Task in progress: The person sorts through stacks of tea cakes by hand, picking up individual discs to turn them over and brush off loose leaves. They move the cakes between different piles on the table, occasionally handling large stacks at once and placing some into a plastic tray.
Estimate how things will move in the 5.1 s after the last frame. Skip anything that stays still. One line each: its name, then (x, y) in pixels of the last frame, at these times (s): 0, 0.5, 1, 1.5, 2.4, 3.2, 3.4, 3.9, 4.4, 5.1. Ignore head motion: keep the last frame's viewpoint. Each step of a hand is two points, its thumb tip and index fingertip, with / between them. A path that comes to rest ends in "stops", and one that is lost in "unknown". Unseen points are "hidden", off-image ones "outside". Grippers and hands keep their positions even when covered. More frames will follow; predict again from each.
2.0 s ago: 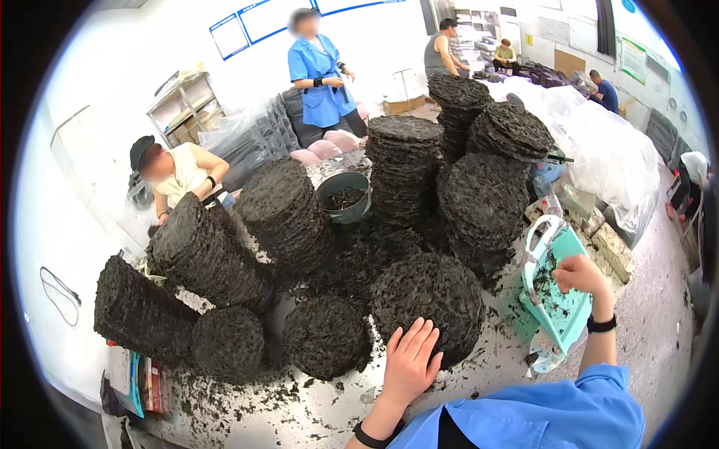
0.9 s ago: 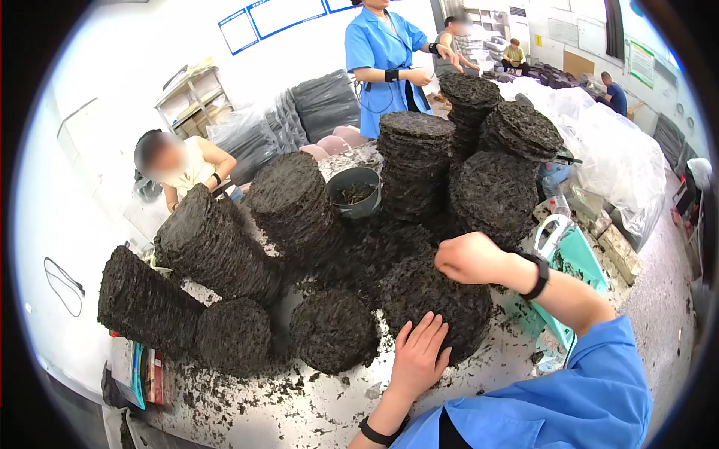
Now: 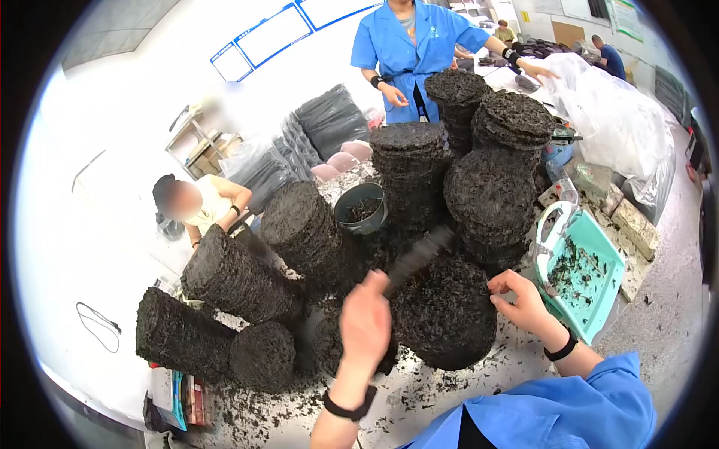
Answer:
round dark tea cake: (416, 260) (344, 275) (339, 341) (339, 341) hidden hidden hidden hidden hidden hidden
round dark tea cake: hidden hidden hidden hidden hidden (437, 310) (437, 310) (437, 310) (332, 309) (331, 335)
round dark tea cake: hidden hidden hidden hidden hidden hidden hidden hidden (440, 309) (390, 281)
left hand: (380, 298)/(379, 280) (312, 307)/(320, 300) (423, 352)/(415, 321) (433, 354)/(424, 323) (451, 350)/(438, 321) (307, 357)/(283, 352) (423, 353)/(411, 331) (448, 352)/(442, 329) (312, 341)/(305, 335) (379, 335)/(368, 323)
right hand: (494, 299)/(493, 288) (493, 302)/(494, 279) (484, 304)/(479, 275) (481, 312)/(475, 269) (483, 309)/(483, 269) (492, 298)/(489, 274) (480, 298)/(477, 281) (451, 300)/(453, 298) (487, 296)/(486, 283) (477, 309)/(481, 276)

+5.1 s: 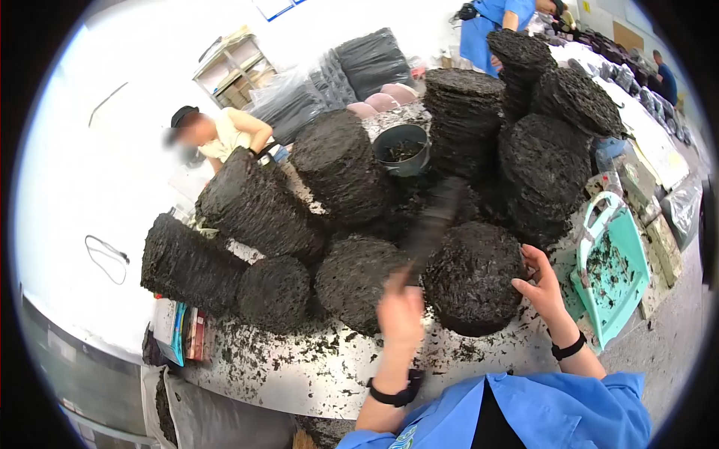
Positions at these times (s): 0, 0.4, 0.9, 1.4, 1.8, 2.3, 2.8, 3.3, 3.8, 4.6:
round dark tea cake: (433, 230) (357, 277) (357, 277) hidden hidden hidden hidden hidden hidden hidden
round dark tea cake: hidden (474, 271) (474, 271) (350, 274) (357, 274) hidden hidden hidden hidden hidden
left hand: (413, 289)/(401, 274) (435, 316)/(424, 274) (475, 318)/(483, 287) (324, 300)/(295, 283) (487, 310)/(485, 280) (353, 292)/(328, 275) (374, 287)/(357, 264) unknown
right hand: (516, 280)/(526, 246) (525, 281)/(525, 250) (529, 277)/(529, 253) (529, 278)/(528, 257) (539, 271)/(539, 247) (538, 281)/(535, 267) (511, 275)/(509, 269) (389, 249)/(390, 240) (422, 253)/(424, 248) (525, 278)/(511, 279)

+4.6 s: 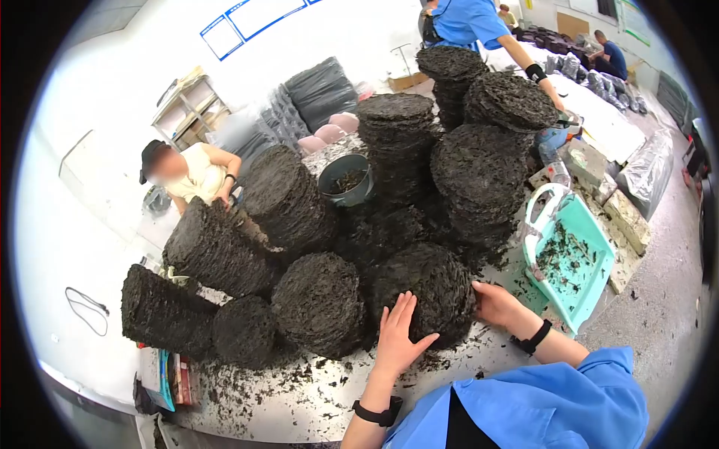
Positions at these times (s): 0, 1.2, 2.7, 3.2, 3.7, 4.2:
stack of dark tea cakes: (424, 296) (437, 289) (433, 267) (431, 263) (455, 263) (436, 265)
round dark tea cake: hidden hidden hidden (428, 263) (426, 248) (305, 294)
left hand: (436, 334)/(413, 296) (454, 326)/(430, 290) (457, 309)/(435, 271) (340, 315)/(297, 295) (416, 303)/(418, 274) (427, 322)/(393, 282)
right hand: (474, 284)/(463, 286) (475, 304)/(463, 287) (471, 303)/(457, 274) (475, 290)/(457, 272) (482, 289)/(463, 266) (482, 296)/(457, 272)

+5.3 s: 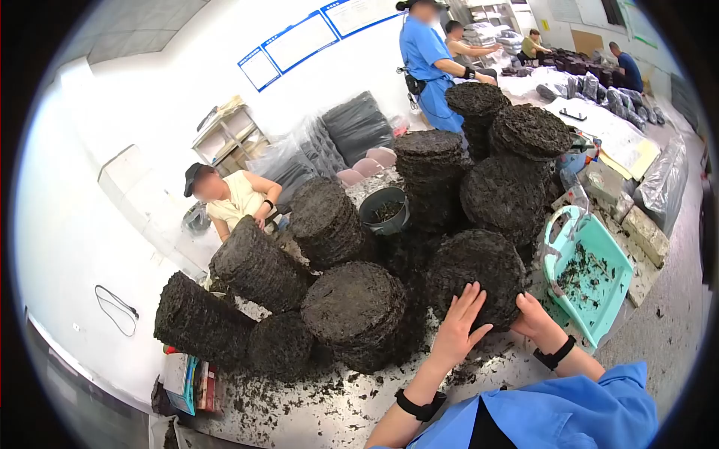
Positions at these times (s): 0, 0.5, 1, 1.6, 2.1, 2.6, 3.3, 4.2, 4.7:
stack of dark tea cakes: (476, 281) (471, 280) (474, 280) (470, 307) (458, 331) (474, 290) (483, 278) (472, 277) (471, 261)
round dark tea cake: hidden (470, 277) (339, 294) (350, 301) (350, 301) (350, 301) hidden hidden hidden
round dark tea cake: hidden hidden hidden hidden hidden hidden hidden (470, 274) (340, 260)
left hand: (492, 326)/(480, 289) (472, 321)/(477, 292) (303, 317)/(276, 309) (446, 308)/(428, 288) (450, 326)/(428, 301) (441, 300)/(430, 289) (488, 326)/(480, 289) (490, 318)/(476, 286) (301, 294)/(300, 277)
right hand: (520, 295)/(496, 283) (504, 296)/(490, 282) (513, 291)/(493, 279) (516, 299)/(519, 281) (458, 310)/(458, 305) (561, 277)/(559, 257) (509, 294)/(500, 278) (499, 298)/(492, 275) (510, 277)/(501, 255)

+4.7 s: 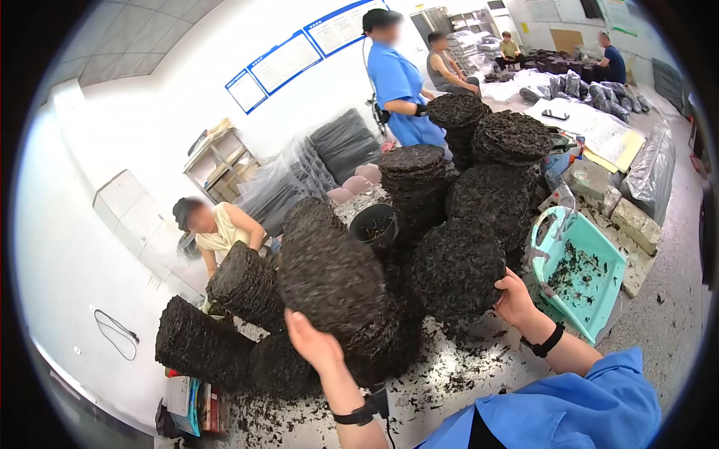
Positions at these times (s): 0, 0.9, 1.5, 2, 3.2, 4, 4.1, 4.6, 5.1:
stack of dark tea cakes: (457, 271) (464, 274) (381, 245) hidden hidden hidden hidden hidden hidden
tall stack of dark tea cakes: (368, 335) (368, 335) (352, 328) (371, 332) (397, 350) (358, 245) (376, 242) stops
round dark tea cake: (330, 278) (340, 303) hidden hidden hidden hidden hidden hidden hidden
round dark tea cake: (456, 268) (410, 267) (325, 306) hidden hidden hidden hidden hidden hidden
left hand: (295, 312)/(293, 296) (395, 302)/(394, 290) (314, 376)/(309, 371) (323, 357)/(336, 351) (328, 376)/(344, 364) (378, 256)/(355, 226) (391, 253)/(373, 225) (348, 326)/(325, 303) (268, 381)/(276, 400)
right hand: (497, 283)/(487, 262) (490, 287)/(490, 271) (417, 260)/(396, 236) (436, 361)/(415, 330) (456, 298)/(447, 300) (418, 247)/(401, 247) (425, 258)/(412, 264) (430, 275)/(429, 280) (418, 403)/(415, 403)

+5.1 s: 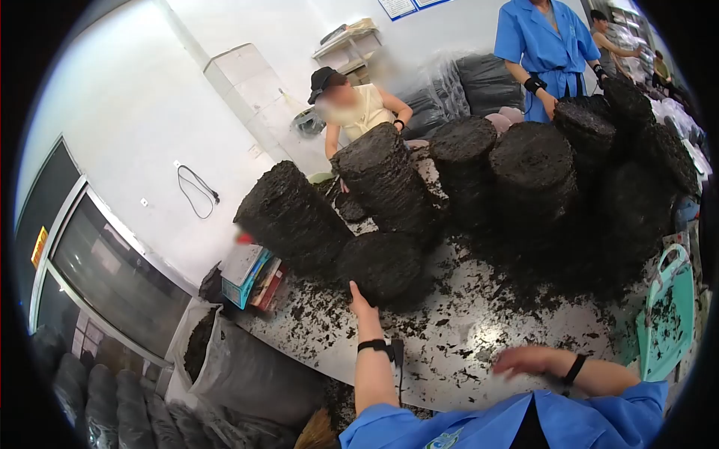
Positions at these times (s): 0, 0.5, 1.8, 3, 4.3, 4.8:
short stack of dark tea cakes: (382, 269) (389, 272) (565, 309) stops
round dark tea cake: (382, 264) (389, 266) (496, 254) (482, 314) hidden hidden
left hand: (357, 279)/(351, 301) (363, 284)/(355, 299) (473, 292)/(470, 288) (550, 333)/(549, 301) (552, 362)/(565, 325) (523, 332)/(519, 307)
right hand: (499, 367)/(491, 364) (527, 344)/(523, 335) (614, 303)/(614, 287) (590, 321)/(595, 296) (600, 326)/(592, 311) (611, 318)/(612, 298)

